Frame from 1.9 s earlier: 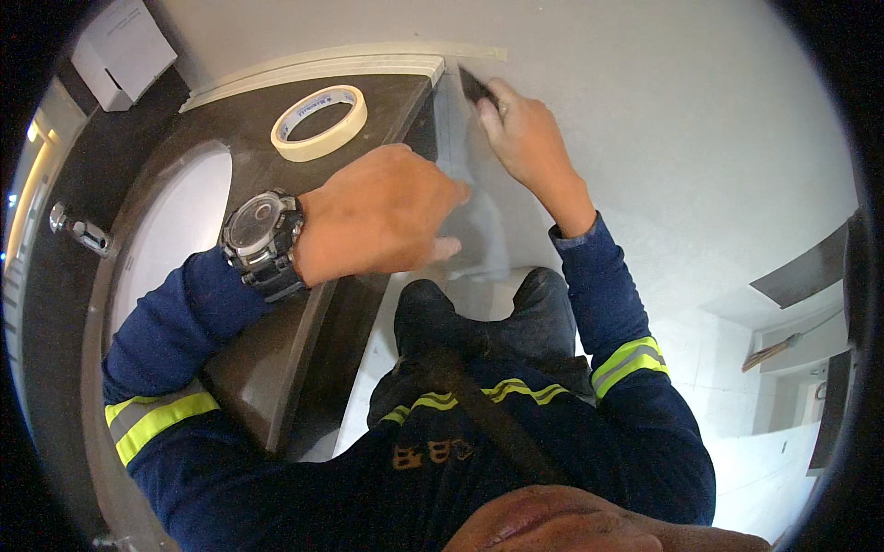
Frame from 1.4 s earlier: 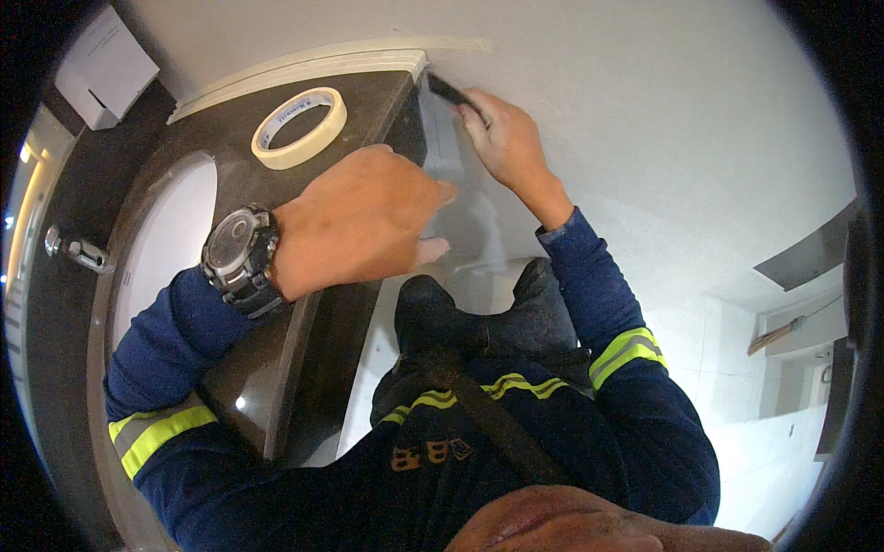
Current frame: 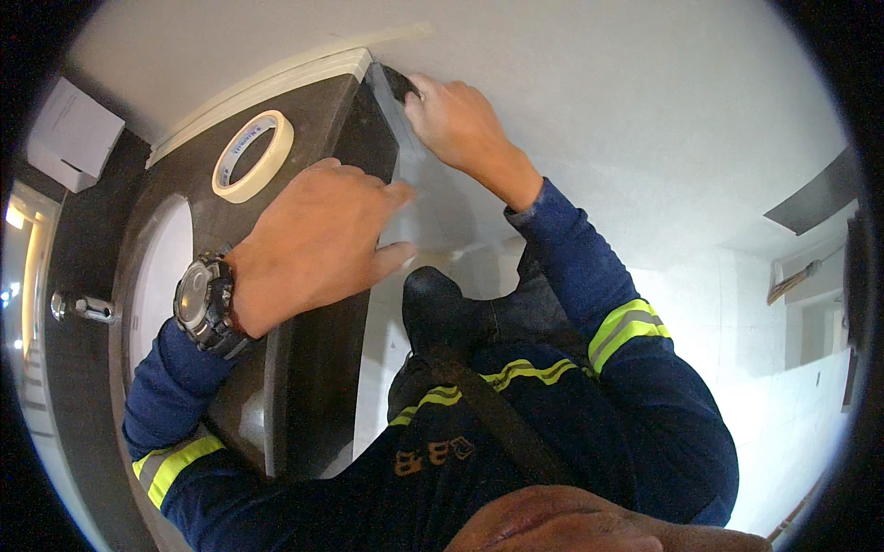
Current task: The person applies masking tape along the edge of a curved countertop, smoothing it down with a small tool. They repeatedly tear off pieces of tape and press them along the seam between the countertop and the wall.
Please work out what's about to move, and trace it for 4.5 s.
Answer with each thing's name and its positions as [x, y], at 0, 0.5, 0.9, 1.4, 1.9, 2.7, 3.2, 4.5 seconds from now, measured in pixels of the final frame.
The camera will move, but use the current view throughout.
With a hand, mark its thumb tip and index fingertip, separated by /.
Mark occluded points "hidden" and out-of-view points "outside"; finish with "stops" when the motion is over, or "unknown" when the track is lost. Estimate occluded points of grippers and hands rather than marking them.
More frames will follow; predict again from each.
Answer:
metal scraper with taped grip: [398, 84] [360, 80] [382, 87] [384, 88] [377, 86] [373, 76] [378, 82] [402, 111]
left hand: [404, 251]/[397, 204] [386, 260]/[394, 207] [385, 268]/[394, 215] [380, 280]/[391, 219] [385, 280]/[395, 218] [382, 282]/[392, 220] [386, 285]/[396, 222] [412, 320]/[385, 241]
right hand: [409, 100]/[413, 93] [374, 103]/[378, 101] [402, 109]/[405, 112] [407, 127]/[410, 134] [391, 109]/[397, 115] [391, 113]/[394, 119] [397, 122]/[400, 128] [403, 131]/[401, 123]

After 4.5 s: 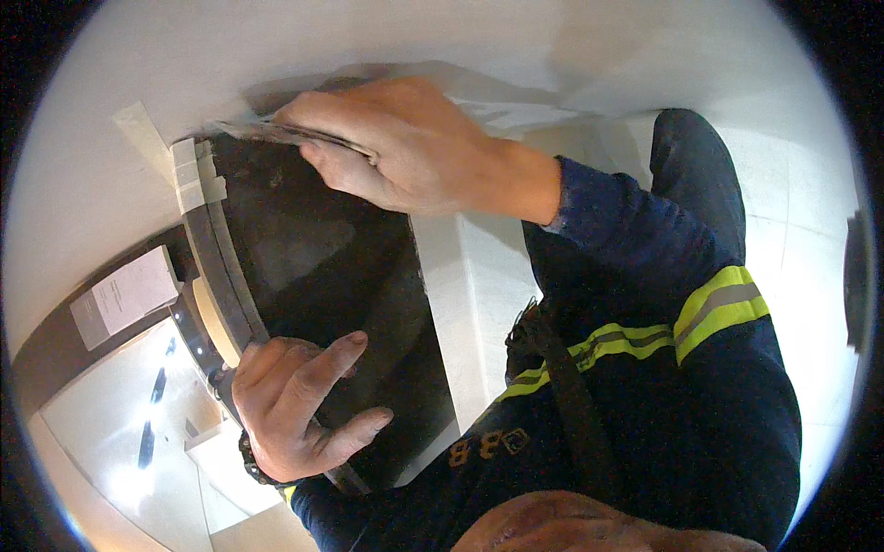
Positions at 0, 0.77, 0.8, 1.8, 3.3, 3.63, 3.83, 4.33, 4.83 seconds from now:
metal scraper with taped grip: [283, 134] [238, 149] [234, 149] [245, 184] [276, 130] [274, 134] [295, 174] [282, 165] [277, 162]
left hand: [402, 422]/[352, 341] [158, 192]/[161, 155] [158, 193]/[160, 155] [169, 216]/[167, 169] [197, 202]/[166, 176] [186, 219]/[170, 180] [177, 221]/[165, 182] [183, 220]/[168, 183] [186, 214]/[170, 178]
right hand: [301, 164]/[303, 137] [243, 139]/[288, 162] [233, 137]/[277, 161] [240, 179]/[270, 209] [323, 155]/[307, 126] [326, 162]/[291, 141] [343, 161]/[301, 141] [315, 155]/[289, 138] [301, 155]/[286, 136]

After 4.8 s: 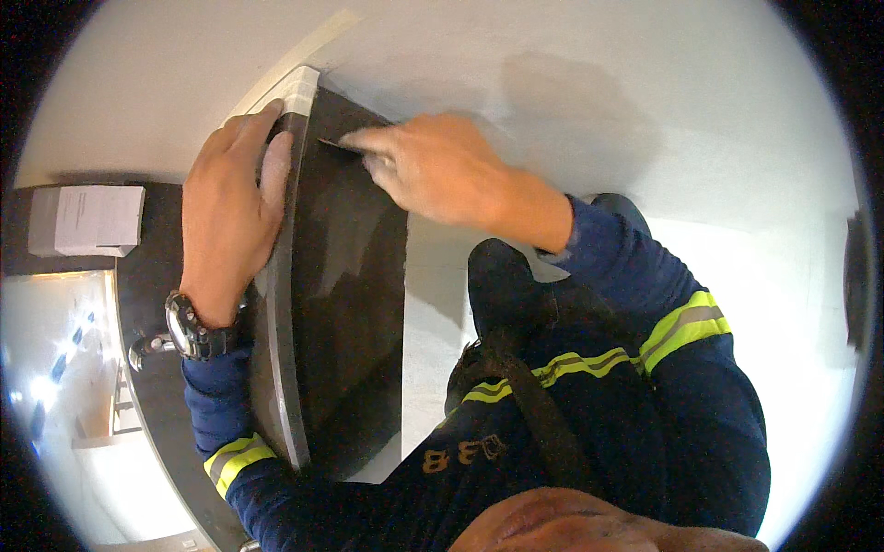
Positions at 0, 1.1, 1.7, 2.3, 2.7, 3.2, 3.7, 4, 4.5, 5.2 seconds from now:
roll of cream masking tape: hidden hidden hidden hidden hidden [220, 199] [179, 131] [223, 52] [261, 109] [196, 133]
metal scraper with taped grip: [344, 148] [335, 107] [339, 117] [337, 106] [398, 94] [173, 167] hidden hidden hidden hidden
left hand: [281, 135]/[272, 103] [289, 135]/[278, 103] [277, 134]/[267, 103] [279, 133]/[269, 101] [259, 135]/[247, 104] [216, 244]/[208, 224] [88, 175]/[158, 112] [132, 147]/[177, 72] [195, 180]/[167, 65] [122, 175]/[178, 111]
right hand: [371, 149]/[355, 133] [355, 136]/[372, 133] [350, 100]/[359, 123] [344, 87]/[354, 108] [404, 92]/[404, 101] [189, 153]/[206, 119] [194, 86]/[208, 54] [313, 7]/[280, 14] [274, 145]/[242, 92] [254, 156]/[226, 106]

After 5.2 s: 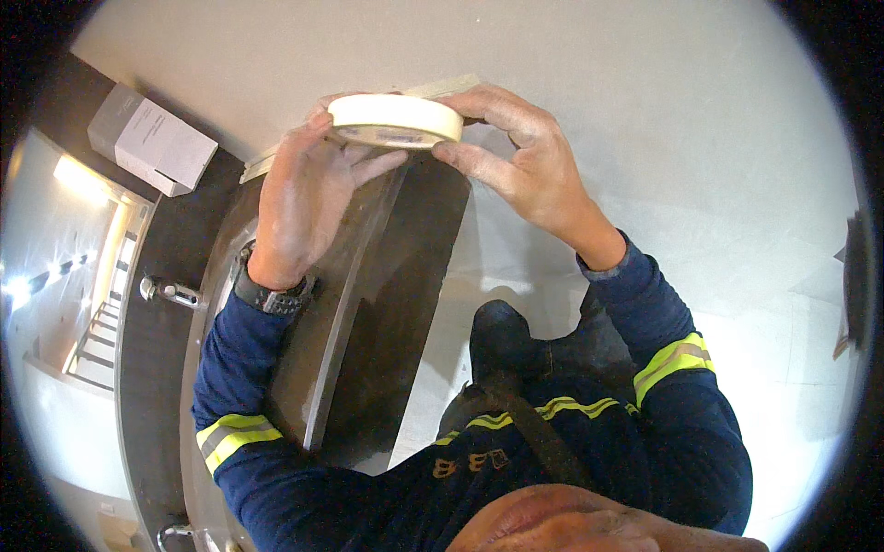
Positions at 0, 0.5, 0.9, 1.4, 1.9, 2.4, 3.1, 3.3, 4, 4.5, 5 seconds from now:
roll of cream masking tape: [395, 120] [391, 118] [397, 107] [396, 132] [409, 135] [419, 141] [403, 164] [405, 142] [382, 141] [375, 125] [365, 117]
left hand: [316, 110]/[371, 95] [318, 96]/[387, 89] [333, 106]/[337, 56] [397, 161]/[377, 102] [388, 146]/[377, 109] [390, 157]/[393, 118] [359, 144]/[381, 109] [367, 138]/[377, 107] [373, 117]/[385, 79] [298, 83]/[358, 74] [278, 82]/[369, 76]
right hand: [435, 160]/[429, 115] [429, 163]/[424, 109] [433, 151]/[418, 103] [435, 164]/[411, 119] [451, 163]/[428, 118] [466, 168]/[453, 122] [436, 234]/[427, 147] [428, 222]/[423, 123] [407, 200]/[380, 116] [408, 177]/[384, 119] [406, 175]/[385, 112]

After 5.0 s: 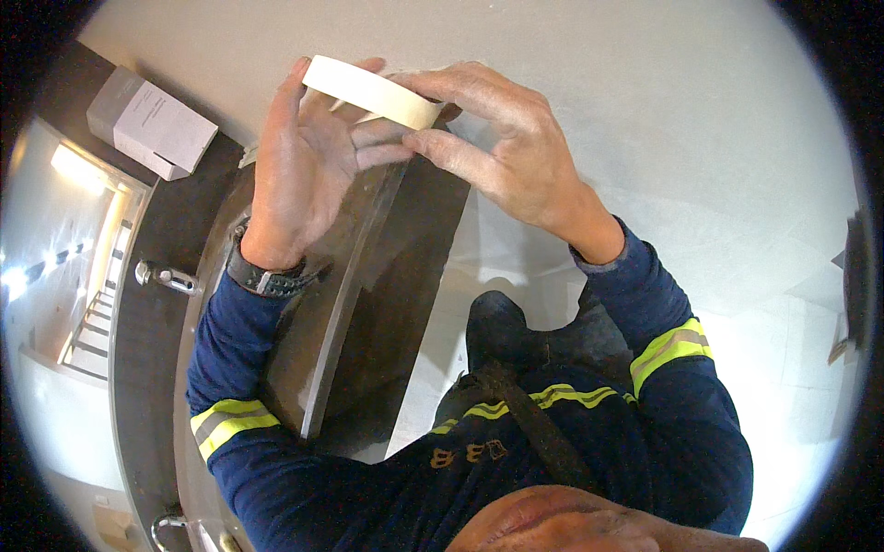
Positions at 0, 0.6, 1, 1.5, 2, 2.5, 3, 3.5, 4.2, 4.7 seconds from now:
roll of cream masking tape: [373, 94] [390, 92] [395, 99] [401, 106] [452, 114] [445, 131] [447, 120] [440, 122] [418, 157] [421, 165]
left hand: [289, 57]/[376, 58] [347, 68]/[372, 60] [343, 65]/[369, 56] [358, 71]/[376, 67] [426, 155]/[428, 138] [437, 153]/[435, 158] [436, 142]/[449, 139] [418, 128]/[424, 132] [391, 122]/[396, 77] [396, 139]/[400, 90]
right hand: [412, 150]/[394, 88] [419, 138]/[403, 78] [427, 155]/[424, 85] [432, 164]/[430, 107] [480, 102]/[471, 70] [468, 125]/[440, 102] [473, 118]/[456, 85] [462, 135]/[457, 95] [446, 214]/[432, 117] [447, 215]/[446, 134]

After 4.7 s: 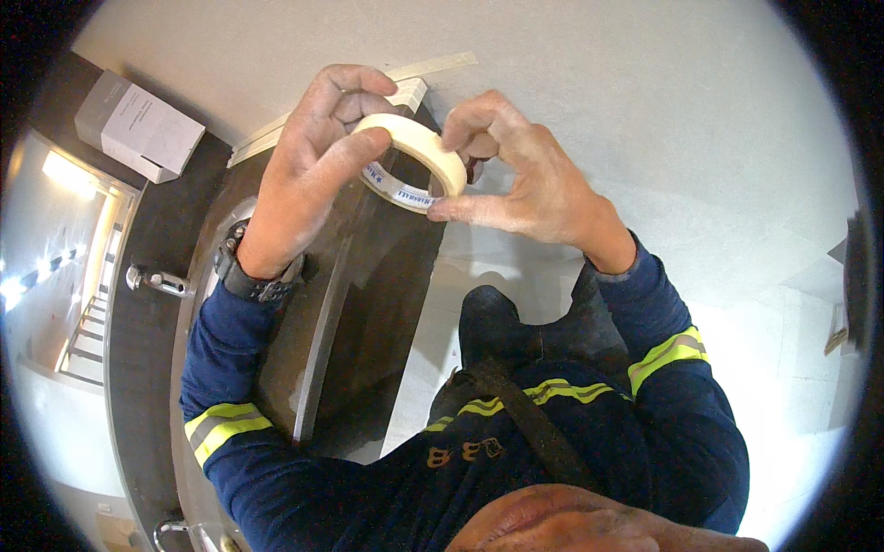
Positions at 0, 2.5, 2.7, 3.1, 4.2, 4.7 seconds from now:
roll of cream masking tape: [407, 163] [539, 190] [503, 175] [483, 184] [496, 172] [500, 166]
left hand: [380, 136]/[384, 84] [548, 206]/[547, 188] [521, 190]/[523, 175] [516, 202]/[498, 175] [494, 176]/[488, 145] [499, 172]/[490, 140]
right hand: [437, 216]/[434, 130] [562, 214]/[556, 199] [546, 198]/[545, 170] [497, 172]/[491, 147] [464, 96]/[466, 91] [462, 92]/[464, 88]

